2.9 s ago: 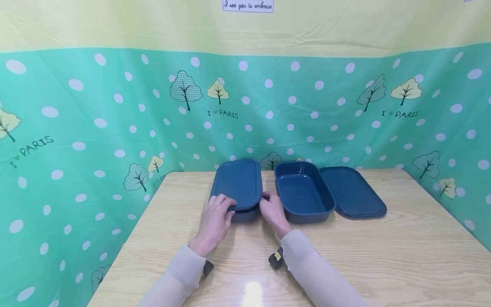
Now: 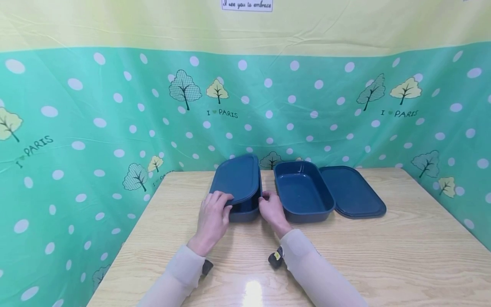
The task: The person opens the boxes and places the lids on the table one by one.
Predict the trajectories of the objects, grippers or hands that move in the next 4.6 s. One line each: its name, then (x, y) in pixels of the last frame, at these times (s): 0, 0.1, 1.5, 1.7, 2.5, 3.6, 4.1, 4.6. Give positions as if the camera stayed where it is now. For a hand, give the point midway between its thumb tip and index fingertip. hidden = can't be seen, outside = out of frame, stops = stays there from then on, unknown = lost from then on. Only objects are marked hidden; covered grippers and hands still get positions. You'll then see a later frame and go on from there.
dark blue plastic lid: (236, 178) (236, 178) (234, 176) (234, 176) (232, 174) (231, 172) stops
left hand: (229, 203) (229, 203) (226, 200) (225, 199) (223, 196) (220, 194) stops

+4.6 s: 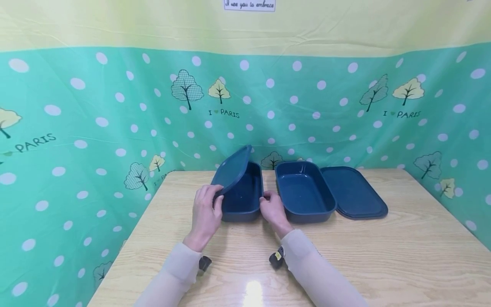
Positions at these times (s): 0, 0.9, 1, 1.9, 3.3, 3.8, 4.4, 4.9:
dark blue plastic lid: (231, 170) (230, 168) (229, 168) (226, 165) (219, 163) (216, 163) (213, 164) (211, 164)
left hand: (219, 193) (215, 190) (214, 190) (210, 189) (203, 186) (200, 185) (197, 185) (195, 184)

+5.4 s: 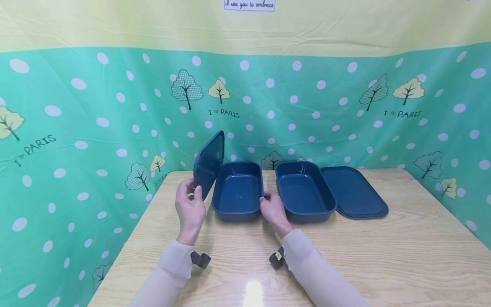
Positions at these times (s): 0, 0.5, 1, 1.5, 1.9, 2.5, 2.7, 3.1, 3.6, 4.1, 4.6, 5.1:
dark blue plastic lid: (209, 165) (206, 165) (203, 166) (200, 166) (198, 168) (194, 170) (193, 170) (192, 171) (190, 172) (188, 174) (188, 177) (187, 180)
left hand: (193, 184) (191, 185) (188, 185) (184, 185) (181, 186) (177, 187) (177, 188) (175, 189) (173, 190) (173, 191) (173, 192) (172, 195)

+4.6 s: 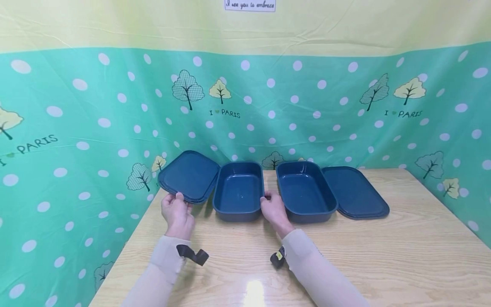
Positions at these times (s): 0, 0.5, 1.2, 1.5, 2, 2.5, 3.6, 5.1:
dark blue plastic lid: (189, 177) (188, 179) (188, 182) (188, 184) (188, 185) (188, 186) (188, 188) (190, 191)
left hand: (174, 192) (173, 195) (174, 196) (174, 197) (174, 198) (175, 200) (173, 201) (172, 208)

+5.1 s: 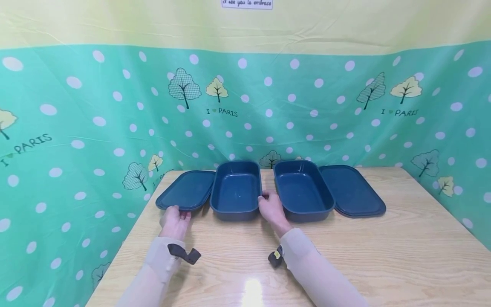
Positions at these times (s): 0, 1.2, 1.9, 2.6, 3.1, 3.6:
left hand: (169, 208) (167, 213) (167, 218) stops

